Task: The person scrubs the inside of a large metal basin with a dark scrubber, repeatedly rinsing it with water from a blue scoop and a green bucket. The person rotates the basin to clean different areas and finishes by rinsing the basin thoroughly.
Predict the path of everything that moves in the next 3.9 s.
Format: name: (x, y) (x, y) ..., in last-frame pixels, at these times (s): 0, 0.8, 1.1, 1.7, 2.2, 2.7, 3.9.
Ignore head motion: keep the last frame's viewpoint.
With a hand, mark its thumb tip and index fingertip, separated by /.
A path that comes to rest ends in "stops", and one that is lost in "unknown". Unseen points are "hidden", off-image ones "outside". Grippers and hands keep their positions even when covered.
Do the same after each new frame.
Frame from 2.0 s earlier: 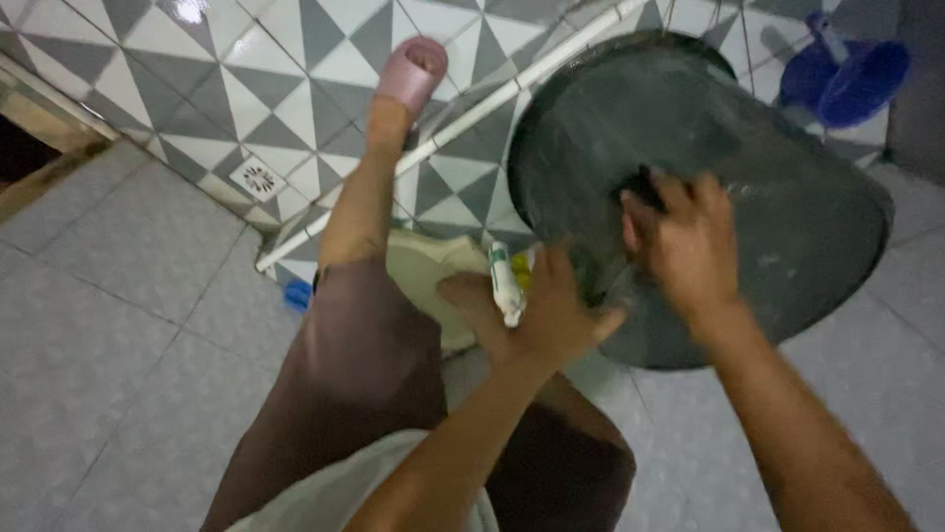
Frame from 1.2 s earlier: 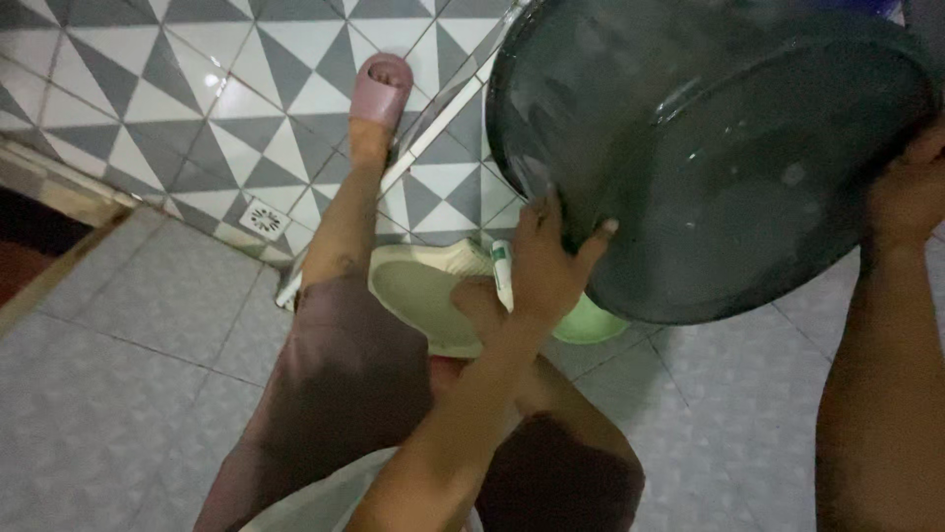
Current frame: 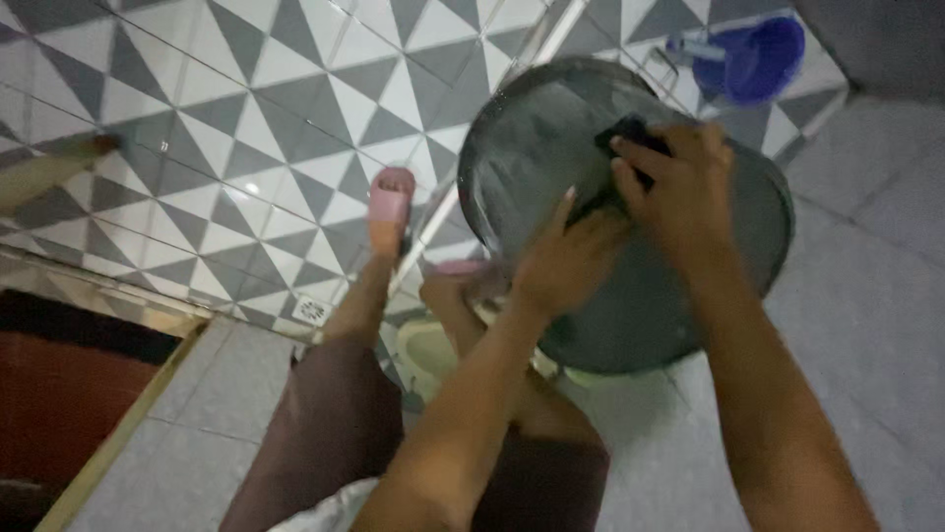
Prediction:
large dark green basin: (626, 216) (616, 243) (611, 224) (607, 226) (594, 202) (607, 220) (612, 207)
dark scrubber pad: (629, 142) (596, 179) (583, 150) (573, 136) (628, 128) (620, 140) (601, 116)
left hand: (609, 263)/(623, 245) (571, 273)/(601, 238) (577, 257)/(608, 225) (574, 273)/(616, 236) (565, 271)/(610, 231) (572, 268)/(593, 241) (568, 257)/(597, 221)
right hand: (621, 173)/(624, 152) (587, 123)/(595, 126) (582, 156)/(580, 142) (579, 133)/(586, 131) (649, 128)/(657, 142) (593, 131)/(617, 136) (606, 109)/(617, 129)

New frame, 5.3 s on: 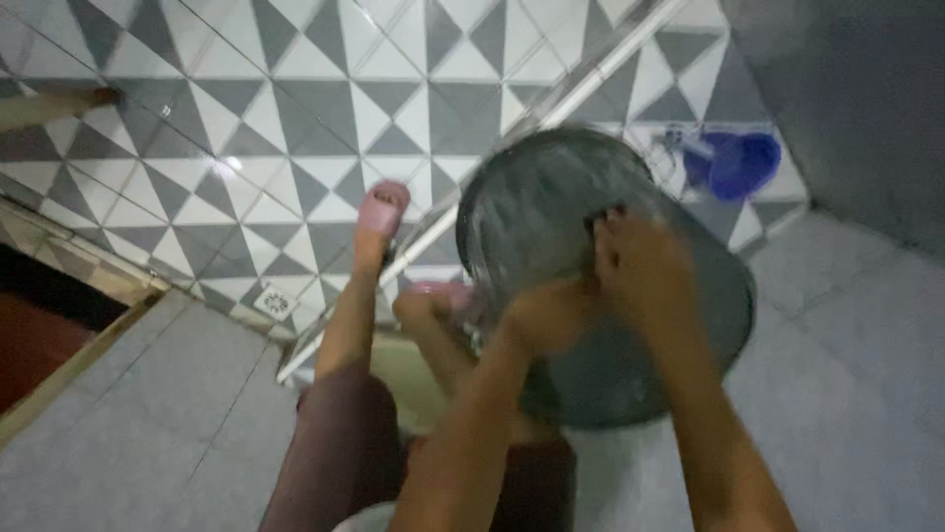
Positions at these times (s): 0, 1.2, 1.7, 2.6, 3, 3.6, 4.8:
large dark green basin: (605, 278) (622, 268) (617, 262) (632, 266) (624, 267) (638, 237) (630, 262)
dark scrubber pad: (602, 225) (594, 220) (587, 222) (612, 202) (605, 207) (665, 154) (602, 200)
left hand: (595, 318)/(611, 294) (611, 313)/(615, 301) (597, 306)/(603, 286) (614, 303)/(641, 279) (612, 287)/(629, 254) (610, 284)/(651, 260) (627, 308)/(627, 295)
right hand: (604, 240)/(606, 222) (584, 243)/(595, 228) (581, 247)/(587, 224) (566, 232)/(608, 198) (598, 215)/(611, 199) (678, 157)/(688, 171) (590, 198)/(595, 186)

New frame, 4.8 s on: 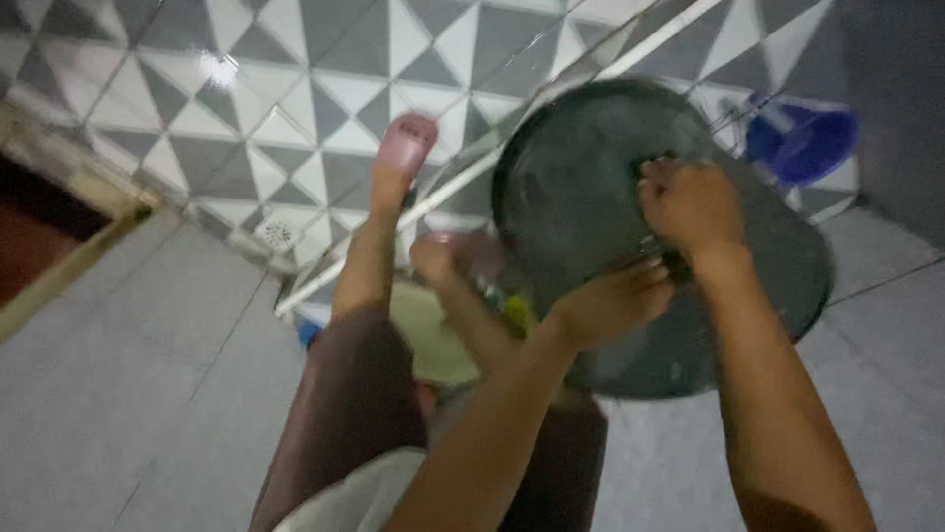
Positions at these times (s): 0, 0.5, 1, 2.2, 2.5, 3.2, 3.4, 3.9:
large dark green basin: (659, 239) (656, 200) (650, 236) (661, 225) (662, 231) (644, 251) (653, 234) (661, 216)
dark scrubber pad: (651, 170) (631, 180) (615, 200) (625, 199) (627, 152) (618, 210) (621, 170) (579, 207)
left hand: (649, 287)/(650, 273) (645, 298)/(635, 300) (643, 305)/(633, 306) (644, 307)/(650, 295) (649, 298)/(662, 280) (635, 317)/(657, 289) (657, 302)/(685, 273) (673, 329)/(711, 296)
right hand: (640, 166)/(644, 154) (629, 203)/(638, 198) (612, 219)/(611, 203) (625, 222)/(636, 215) (626, 176)/(628, 167) (616, 235)/(621, 217) (615, 177)/(622, 182) (582, 213)/(583, 193)

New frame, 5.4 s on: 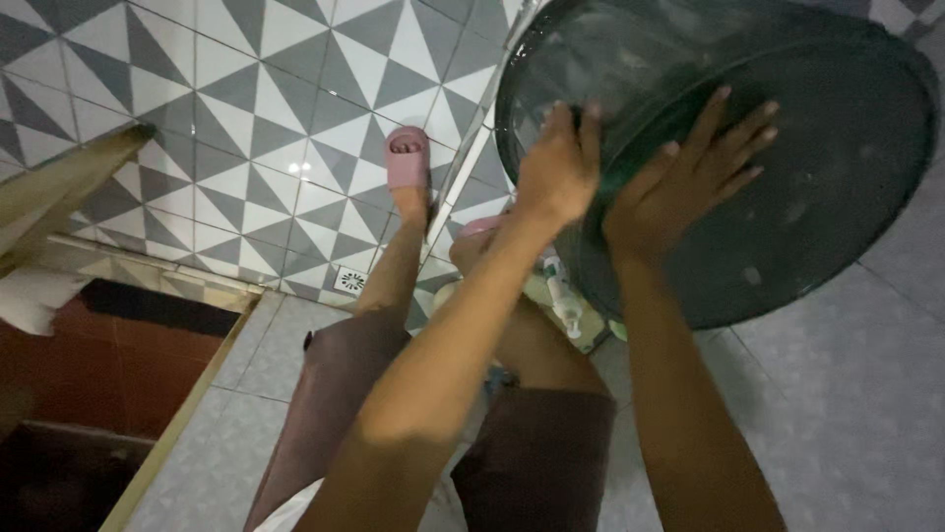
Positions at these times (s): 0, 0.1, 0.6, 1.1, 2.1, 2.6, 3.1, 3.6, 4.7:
large dark green basin: (712, 148) (714, 144) (727, 144) (747, 136) (760, 123) (726, 138) (734, 131) (735, 127) (699, 129)
dark scrubber pad: (570, 121) (578, 152) (583, 105) (594, 125) (584, 84) (598, 137) (590, 84) (586, 136) (562, 190)
left hand: (598, 125)/(584, 118) (603, 160)/(569, 137) (613, 104)/(583, 94) (613, 124)/(595, 126) (610, 55)/(589, 51) (627, 141)/(589, 117) (619, 67)/(598, 80) (607, 157)/(574, 127) (579, 204)/(547, 170)
right hand: (680, 151)/(728, 102) (670, 146)/(719, 96) (671, 137)/(715, 87) (671, 129)/(718, 71) (688, 118)/(736, 56) (671, 126)/(713, 76) (684, 130)/(729, 78) (690, 108)/(740, 62) (702, 79)/(746, 34)

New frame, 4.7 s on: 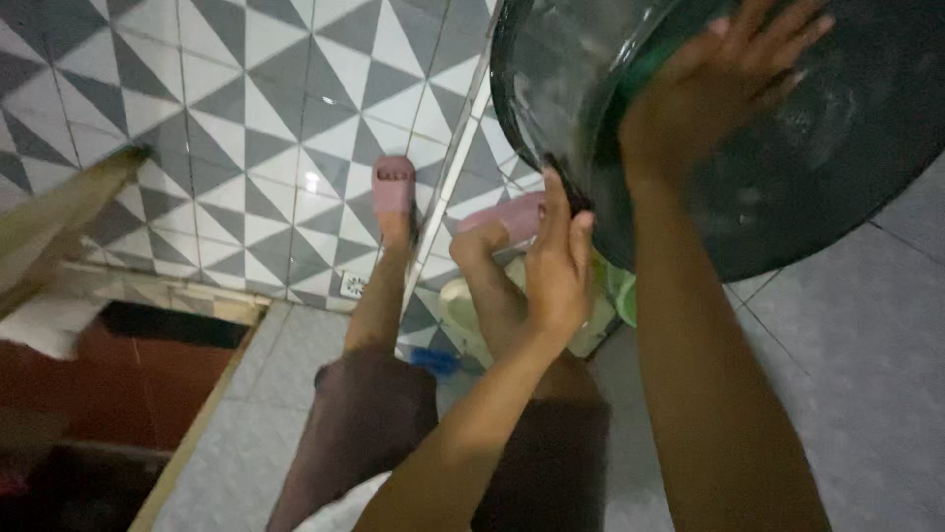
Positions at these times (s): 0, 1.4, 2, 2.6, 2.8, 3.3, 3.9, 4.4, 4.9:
large dark green basin: (718, 103) (740, 97) (762, 101) (754, 119) (741, 108) (739, 124) (744, 95) (742, 104) (738, 104)
dark scrubber pad: (567, 186) (580, 159) (597, 137) (586, 102) (586, 162) (573, 110) (593, 112) (581, 95) (589, 155)
left hand: (586, 200)/(550, 165) (611, 161)/(578, 127) (618, 147)/(588, 124) (594, 97)/(573, 84) (616, 163)/(570, 127) (580, 88)/(567, 81) (599, 134)/(572, 95) (595, 108)/(573, 88) (599, 160)/(568, 105)
right hand: (719, 47)/outside (668, 94)/(708, 34) (669, 99)/(714, 34) (666, 107)/(699, 45) (659, 87)/(690, 31) (671, 113)/(702, 50) (686, 90)/(721, 22) (679, 106)/(718, 41) (679, 91)/(716, 30)

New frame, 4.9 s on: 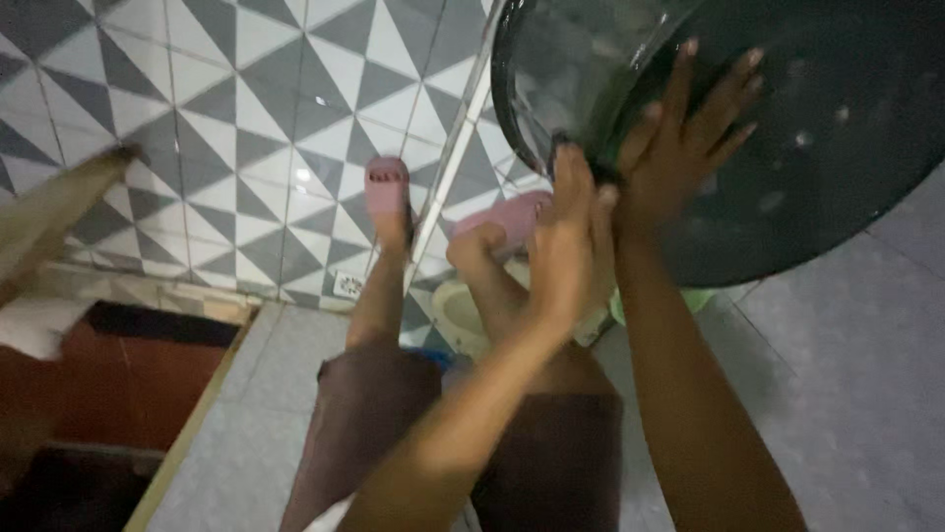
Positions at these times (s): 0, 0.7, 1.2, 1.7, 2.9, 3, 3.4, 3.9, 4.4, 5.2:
large dark green basin: (721, 106) (721, 110) (701, 139) (713, 120) (706, 76) (715, 83) (743, 103) (757, 87) (753, 112) (756, 103)
dark scrubber pad: (579, 161) (567, 147) (588, 229) (565, 163) (564, 86) (573, 66) (573, 83) (580, 87) (583, 60) (585, 59)
left hand: (589, 165)/(556, 113) (584, 162)/(559, 126) (619, 241)/(566, 196) (589, 191)/(549, 138) (608, 93)/(580, 65) (597, 89)/(579, 72) (591, 90)/(575, 69) (603, 83)/(586, 59) (596, 72)/(578, 54) (599, 78)/(582, 50)
right hand: (664, 96)/(697, 37) (667, 72)/(707, 11) unknown

